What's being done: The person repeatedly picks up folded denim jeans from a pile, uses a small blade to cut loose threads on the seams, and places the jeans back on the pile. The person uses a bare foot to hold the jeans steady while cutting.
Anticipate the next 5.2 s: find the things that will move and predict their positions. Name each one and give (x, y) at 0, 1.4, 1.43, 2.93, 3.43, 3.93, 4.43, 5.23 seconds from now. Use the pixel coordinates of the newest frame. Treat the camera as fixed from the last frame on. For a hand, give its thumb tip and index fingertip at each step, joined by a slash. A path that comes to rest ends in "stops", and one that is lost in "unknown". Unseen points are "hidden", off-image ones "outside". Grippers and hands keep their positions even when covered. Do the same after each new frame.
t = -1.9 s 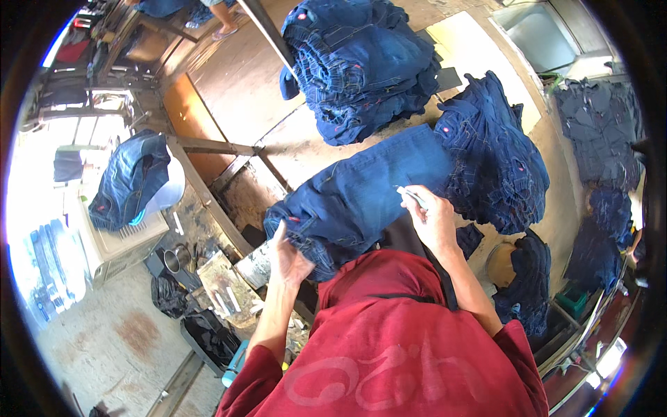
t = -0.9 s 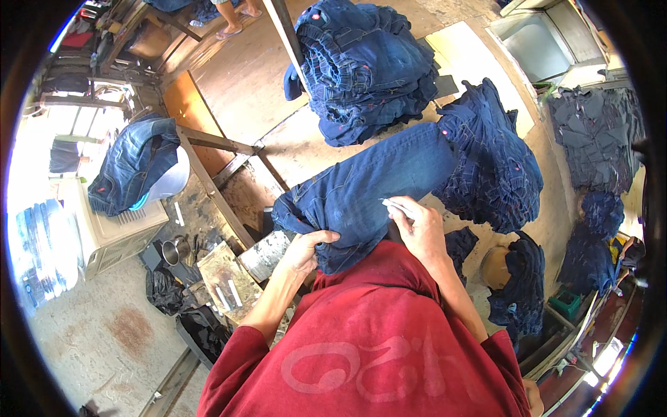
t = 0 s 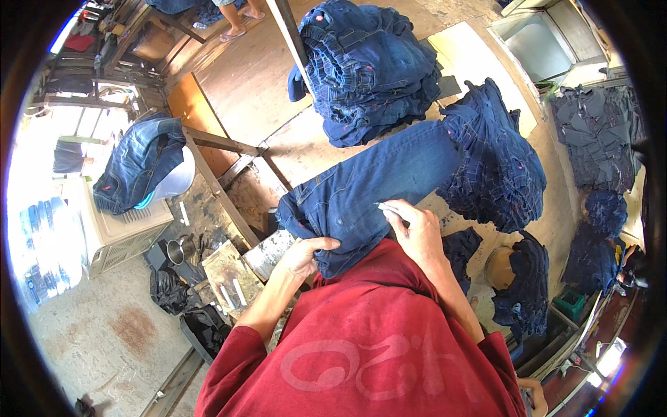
blue denim jeans: (365, 190) (362, 194) (362, 194) (355, 188) (374, 186) (379, 178) (379, 177) (373, 180)
small metal blade: (389, 208) (375, 219) (376, 218) (355, 208) (432, 146) (419, 179) (411, 181) (427, 183)
left hand: (335, 244)/(339, 228) (337, 248)/(340, 227) (337, 248)/(339, 227) (332, 246)/(334, 223) (279, 213)/(262, 227) (381, 197)/(376, 194) (384, 195)/(378, 194) (404, 189)/(404, 193)
right hand: (387, 211)/(385, 207) (368, 220)/(380, 228) (372, 216)/(384, 225) (357, 210)/(362, 203) (417, 154)/(426, 147) (416, 174)/(419, 172) (403, 186)/(402, 188) (418, 179)/(428, 190)

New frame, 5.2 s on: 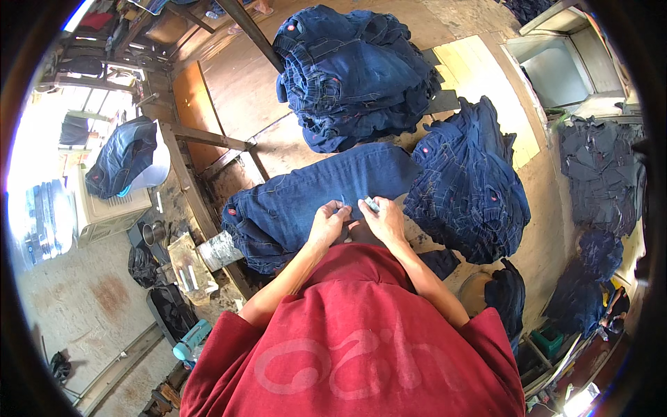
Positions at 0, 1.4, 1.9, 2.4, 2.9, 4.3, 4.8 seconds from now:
blue denim jeans: (318, 195) (320, 195) (320, 203) (319, 205) (354, 186) (312, 207) (309, 206)
small metal blade: (372, 204) (373, 211) (379, 207) (417, 187) (473, 146) (323, 243) (296, 215)
left hand: (345, 208)/(347, 211) (345, 214)/(347, 216) (305, 237)/(308, 236) (254, 253)/(255, 248) (285, 225)/(294, 213) (245, 270)/(241, 266) (322, 168)/(301, 175)
right hand: (361, 200)/(373, 212) (363, 209)/(371, 214) (366, 209)/(372, 213) (410, 178)/(415, 193) (459, 138)/(458, 152) (317, 246)/(321, 241) (297, 218)/(294, 211)

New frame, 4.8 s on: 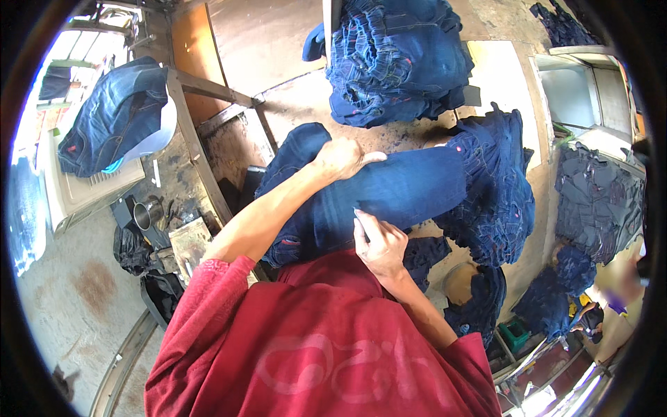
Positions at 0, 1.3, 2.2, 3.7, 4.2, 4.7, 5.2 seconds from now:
small metal blade: (360, 216) (362, 217) (362, 207) (389, 203) (388, 207) (389, 211) (396, 207)
left hand: (382, 159)/(349, 159) (375, 139)/(354, 150) (374, 139)/(354, 150) (348, 218)/(342, 209) (368, 234)/(360, 211) (359, 214)/(359, 216) (354, 222)/(356, 222)
right hand: (360, 219)/(360, 212) (360, 213)/(360, 211) (363, 211)/(363, 209) (375, 199)/(379, 196) (374, 204)/(377, 200) (375, 208)/(378, 204) (372, 209)/(374, 208)

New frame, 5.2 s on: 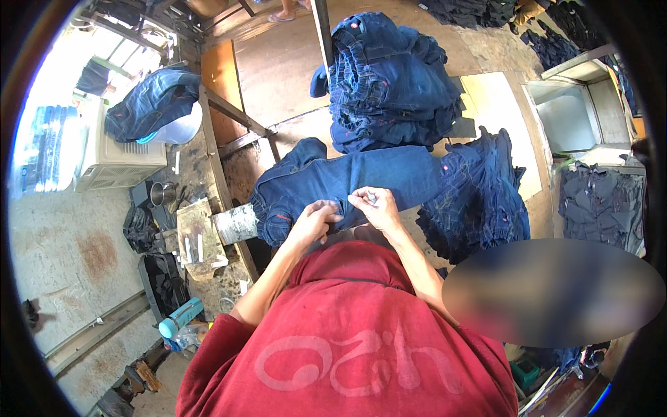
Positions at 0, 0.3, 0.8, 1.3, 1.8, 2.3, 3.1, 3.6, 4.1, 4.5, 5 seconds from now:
blue denim jeans: (342, 182) (340, 182) (340, 183) (343, 186) (350, 193) (466, 167) (388, 82) stops
blue denim jeans: (485, 196) (485, 196) (485, 196) (485, 196) (485, 196) (485, 196) (485, 196) (495, 198) (431, 174) (334, 203) (382, 191)
small metal blade: (371, 197) (371, 196) (365, 198) (385, 196) (453, 186) (563, 155) (506, 240) (538, 207) (407, 215) (444, 214) (484, 201)
left hand: (332, 207)/(335, 209) (331, 208)/(333, 214) (329, 211)/(332, 218) (299, 217)/(298, 214) (265, 209)/(254, 213) (420, 136)/(416, 128) (277, 70)/(278, 70) (478, 193)/(473, 196) (399, 135)/(409, 140) (262, 182)/(267, 182) (372, 187)/(367, 167)
right hand: (348, 198)/(352, 199) (349, 199)/(352, 200) (346, 201)/(348, 202) (372, 195)/(375, 191) (440, 176)/(443, 188) (559, 139)/(552, 146) (504, 254)/(513, 235) (528, 206)/(536, 204) (401, 222)/(415, 211) (433, 200)/(423, 213) (487, 163)/(473, 160)

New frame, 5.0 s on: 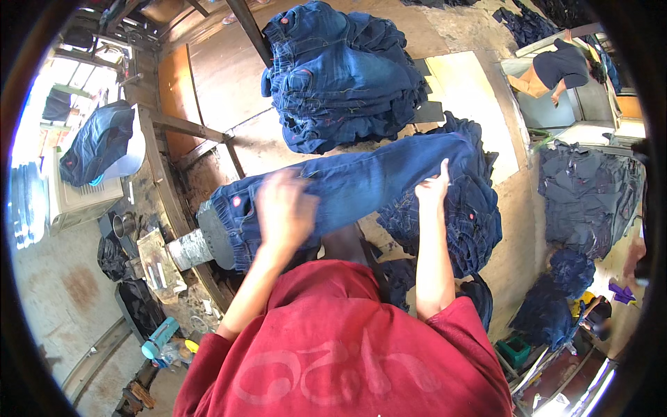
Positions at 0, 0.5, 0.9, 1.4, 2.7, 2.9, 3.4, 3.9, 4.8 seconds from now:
blue denim jeans: (333, 196) (345, 191) (322, 191) (314, 204) (292, 221) stops
small metal blade: (436, 211) (503, 196) (263, 229) (496, 146) (302, 188) (304, 199) (304, 191) (309, 198) (310, 201)
left hand: (308, 205)/(299, 186) (389, 222)/(389, 193) (400, 217)/(399, 200) (261, 220)/(242, 191) (328, 152)/(324, 139) stops
right hand: (447, 159)/(432, 155) (470, 157)/(476, 188) (263, 222)/(265, 221) (470, 138)/(487, 146) (302, 189)/(302, 184) (305, 202)/(305, 199) (304, 189)/(304, 187) (308, 200)/(310, 197) (309, 198)/(310, 201)

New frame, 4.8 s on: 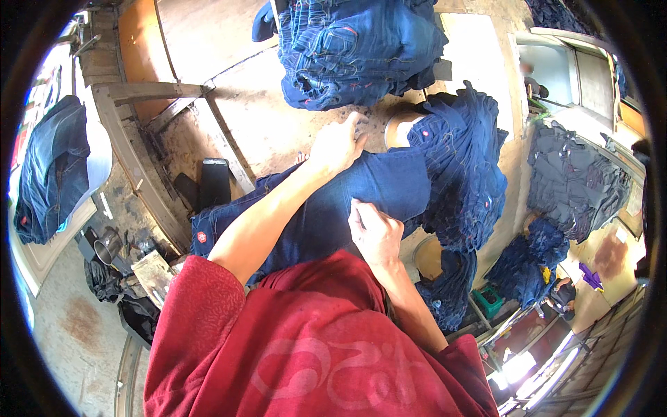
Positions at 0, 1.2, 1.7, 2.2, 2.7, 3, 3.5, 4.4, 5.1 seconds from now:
small metal blade: (355, 208) (434, 204) (454, 161) (297, 226) (290, 222) (291, 215) (294, 215) (297, 218) (299, 225)
left hand: (366, 134)/(363, 115) (254, 241)/(254, 228) (307, 235)/(294, 192) (291, 194)/(283, 183) (283, 197)/(282, 182) (284, 196)/(280, 185) (283, 193)/(280, 184) (284, 193)/(280, 184) (284, 188)/(282, 179)
right hand: (354, 205)/(356, 209) (424, 188)/(419, 202) (445, 154)/(456, 166) (293, 227)/(296, 215) (289, 222)/(289, 218) (291, 218)/(290, 215) (291, 219)/(291, 213) (295, 217)/(294, 213) (299, 225)/(298, 221)

